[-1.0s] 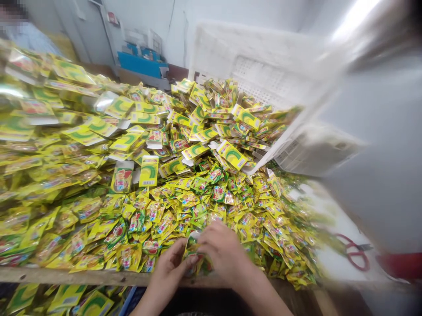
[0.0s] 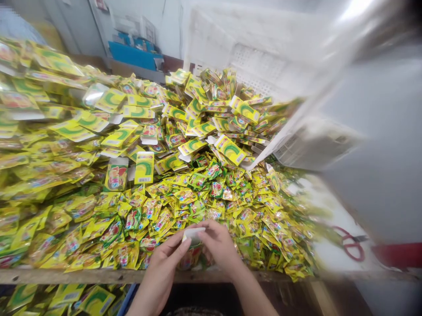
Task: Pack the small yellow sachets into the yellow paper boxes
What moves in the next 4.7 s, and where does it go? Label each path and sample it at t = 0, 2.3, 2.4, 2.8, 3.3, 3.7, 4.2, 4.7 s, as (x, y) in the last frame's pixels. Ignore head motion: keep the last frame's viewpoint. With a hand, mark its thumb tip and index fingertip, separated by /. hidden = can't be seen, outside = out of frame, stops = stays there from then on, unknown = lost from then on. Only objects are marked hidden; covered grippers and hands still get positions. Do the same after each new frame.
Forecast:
yellow paper box: (144, 167) (144, 167) (144, 167) (147, 166) (173, 200) (196, 232) (206, 242) (195, 250)
bunch of small yellow sachets: hidden (210, 248) (210, 247) (217, 241) (205, 239) (221, 227) (214, 226) hidden
right hand: (198, 234)/(197, 234) (212, 245)/(213, 238) (213, 246)/(212, 237) (222, 243)/(219, 241) (213, 250)/(211, 244) (220, 221)/(221, 216) (214, 231)/(212, 222) (202, 243)/(200, 247)

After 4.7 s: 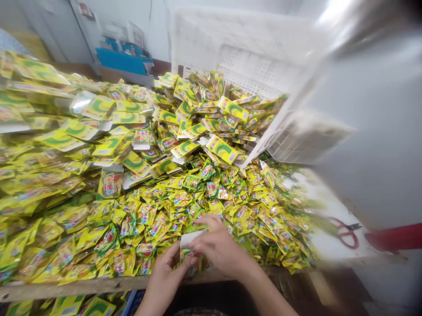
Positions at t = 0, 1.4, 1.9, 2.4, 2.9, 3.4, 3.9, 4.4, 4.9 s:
yellow paper box: (134, 162) (134, 162) (134, 162) (134, 162) (136, 170) (138, 178) (185, 236) (192, 247) (190, 252)
yellow paper box: hidden hidden hidden hidden hidden (154, 180) (139, 189) stops
bunch of small yellow sachets: hidden hidden (221, 215) (215, 221) (231, 237) (207, 213) (203, 213) (195, 232) hidden
right hand: (197, 243)/(195, 247) (212, 229)/(206, 226) (218, 208)/(224, 208) (231, 223)/(220, 225) (239, 234)/(234, 234) (210, 209)/(210, 208) (206, 209)/(206, 201) (198, 245)/(194, 246) (195, 245)/(188, 238)

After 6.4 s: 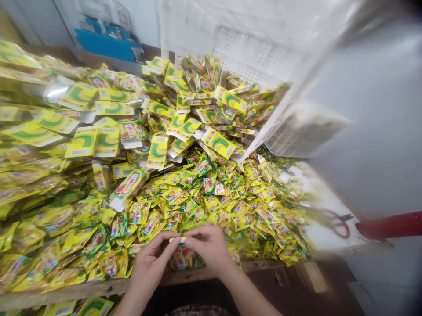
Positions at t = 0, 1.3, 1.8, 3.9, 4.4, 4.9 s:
yellow paper box: (127, 188) (127, 188) (127, 188) (204, 249) stops
bunch of small yellow sachets: hidden (230, 258) (216, 247) (210, 229) hidden hidden
left hand: (179, 241)/(181, 237) (191, 264)/(192, 258) (210, 242)/(206, 248) (206, 244)/(200, 214) (208, 252)/(209, 232) (208, 251)/(210, 234)
right hand: (184, 241)/(184, 237) (233, 268)/(227, 257) (221, 260)/(212, 257) (215, 236)/(212, 230) (213, 247)/(210, 241) (205, 261)/(208, 252)

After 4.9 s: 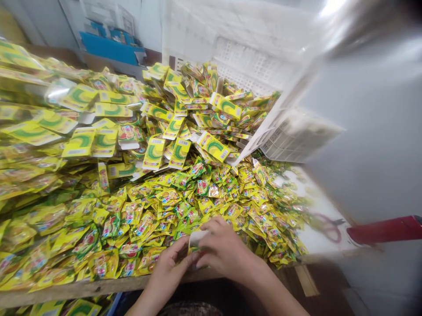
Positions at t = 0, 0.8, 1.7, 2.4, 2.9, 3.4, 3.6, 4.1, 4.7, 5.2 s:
yellow paper box: (154, 154) (154, 154) (154, 154) (154, 154) (152, 148) (174, 211) (188, 239) (193, 241) (197, 243) (198, 248)
bunch of small yellow sachets: hidden hidden hidden (199, 208) (205, 225) (221, 222) (204, 220) (195, 222) (199, 225) (198, 234)
left hand: (197, 253)/(201, 237) (189, 242)/(190, 231) (193, 253)/(199, 239) unknown
right hand: (194, 262)/(198, 254) (200, 236)/(197, 234) (199, 190)/(199, 185) (209, 208)/(199, 205) (215, 219)/(211, 214) (223, 211)/(223, 212) (204, 220)/(204, 213) (194, 228)/(189, 221) (200, 230)/(195, 223) (200, 243)/(194, 235)

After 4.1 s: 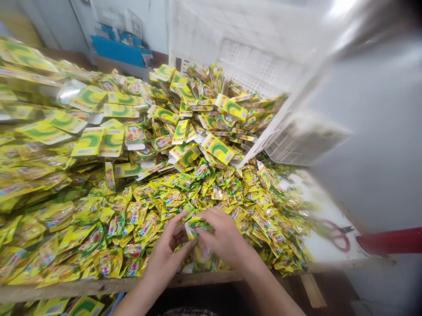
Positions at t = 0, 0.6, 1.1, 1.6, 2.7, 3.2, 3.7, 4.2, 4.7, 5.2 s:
yellow paper box: (196, 244) (201, 246) (201, 251) (199, 256) (192, 257) (194, 260) (193, 266) (196, 261) hidden hidden
bunch of small yellow sachets: (200, 225) (204, 228) (203, 237) hidden hidden hidden hidden hidden hidden hidden
bunch of small yellow sachets: hidden hidden hidden hidden hidden hidden hidden hidden (179, 203) (169, 215)
left hand: (194, 240)/(188, 216) (205, 245)/(198, 217) (200, 257)/(203, 237) (192, 256)/(199, 243) (191, 248)/(192, 248) (186, 257)/(194, 252) (191, 273)/(200, 266) (195, 270)/(207, 258) unknown
right hand: (198, 231)/(193, 223) (204, 233)/(200, 226) (204, 246)/(198, 238) (205, 252)/(204, 249) (198, 248)/(198, 246) (199, 258)/(198, 256) (206, 274)/(198, 274) (185, 224)/(186, 208) (174, 198)/(178, 193) (168, 216)/(170, 215)

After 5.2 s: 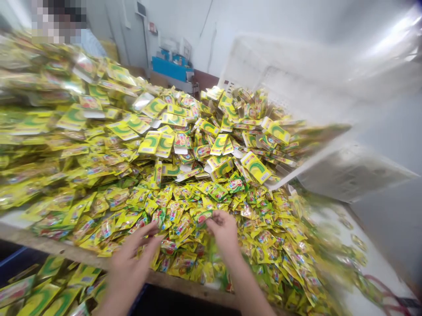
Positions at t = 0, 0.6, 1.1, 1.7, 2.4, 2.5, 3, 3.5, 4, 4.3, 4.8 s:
yellow paper box: (158, 173) (157, 177) (181, 209) (218, 259) (217, 259) (217, 261) (221, 261) (219, 263) stops
bunch of small yellow sachets: (206, 219) (219, 254) (237, 243) (229, 242) hidden hidden hidden hidden hidden hidden hidden
left hand: (177, 238)/(169, 220) (180, 193)/(176, 188) unknown
right hand: (206, 219)/(207, 219) (215, 251)/(215, 247) (241, 234)/(236, 232) (234, 259)/(232, 264) (230, 266)/(228, 268) (231, 269)/(227, 267) (222, 267)/(221, 260) (225, 266)/(226, 262) (243, 268)/(241, 257) (229, 258)/(225, 253) (230, 255)/(230, 253)

